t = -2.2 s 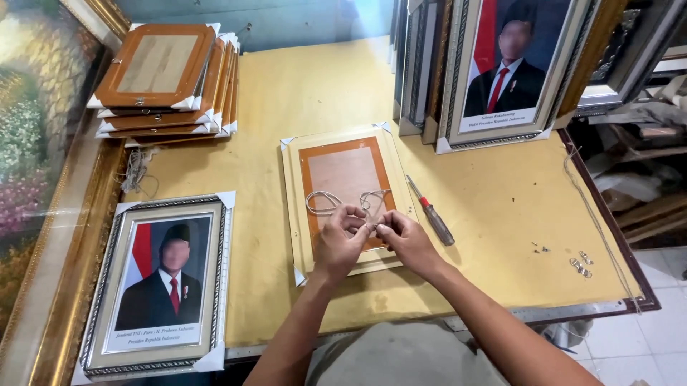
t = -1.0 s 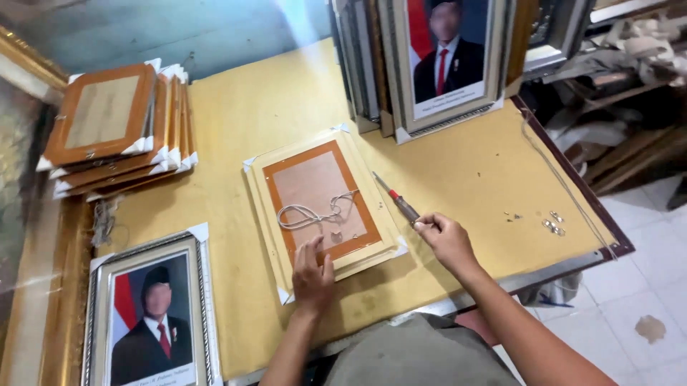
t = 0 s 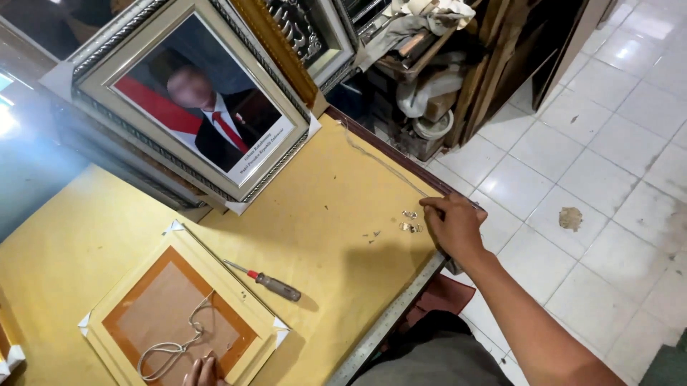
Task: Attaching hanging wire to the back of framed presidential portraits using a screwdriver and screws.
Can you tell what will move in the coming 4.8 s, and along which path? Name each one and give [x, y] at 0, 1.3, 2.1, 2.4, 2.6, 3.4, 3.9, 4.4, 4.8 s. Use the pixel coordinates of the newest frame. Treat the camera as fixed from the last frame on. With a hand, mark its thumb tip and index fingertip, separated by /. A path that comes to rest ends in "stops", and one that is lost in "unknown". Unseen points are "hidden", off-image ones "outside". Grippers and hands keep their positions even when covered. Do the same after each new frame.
white hanging cord: [182, 345] [182, 345] [173, 359] [170, 358] [173, 353] [173, 352] [177, 350] [181, 346] [182, 346]
small metal ring hanger: hidden [192, 385] outside [166, 385] [169, 379] [173, 377] [178, 376] [183, 371] [185, 371]
left hand: [214, 379]/[211, 360] [197, 382]/[194, 376] outside outside outside/[162, 384] [180, 379]/[182, 370] [179, 379]/[183, 373] outside/[179, 377] [184, 384]/[179, 377]
right hand: [431, 208]/[420, 205] [223, 364]/[226, 358] [187, 377]/[202, 367] [176, 385]/[179, 362] [190, 369]/[183, 359] [177, 380]/[174, 366] [186, 374]/[183, 366] [197, 361]/[198, 358] [195, 363]/[198, 361]

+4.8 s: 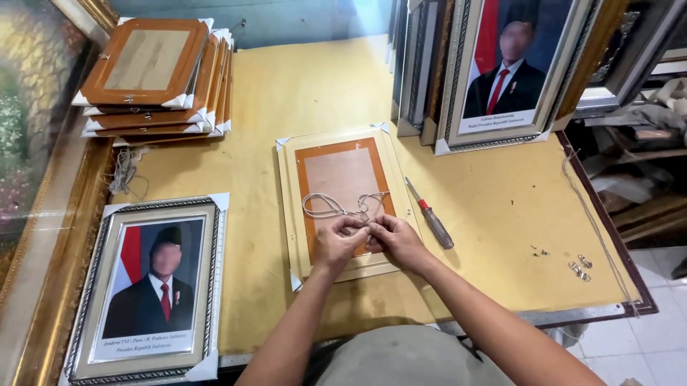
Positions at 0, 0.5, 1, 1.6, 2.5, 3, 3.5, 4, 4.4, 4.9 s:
white hanging cord: [346, 208] [345, 207] [345, 208] [345, 207] [341, 209] [341, 209] [341, 209] [341, 209] [329, 216] [345, 236]
small metal ring hanger: [368, 224] [366, 224] [368, 222] [368, 220] [551, 239] [613, 257] hidden hidden hidden hidden
left hand: [369, 232]/[363, 225] [364, 225]/[365, 223] [363, 225]/[363, 221] [366, 222]/[366, 220] [388, 258]/[387, 233] unknown
right hand: [368, 226]/[365, 226] [365, 227]/[365, 224] [371, 224]/[368, 230] [372, 221]/[367, 224] [551, 241]/[545, 240] [626, 251]/[612, 250] [617, 247]/[602, 239] [399, 235]/[397, 228] [325, 224]/[335, 222] [345, 253]/[352, 255]

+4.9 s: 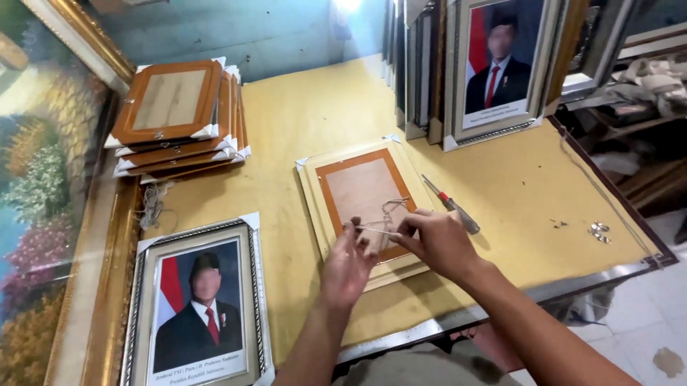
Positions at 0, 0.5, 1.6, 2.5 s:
white hanging cord: [384, 228] [502, 217] [643, 179] [643, 169]
left hand: [350, 225]/[359, 217] [408, 195]/[411, 193] [600, 112]/[590, 116] [333, 232]/[313, 231]
right hand: [396, 237]/[403, 238] [614, 234]/[614, 245] outside [470, 207]/[456, 206]

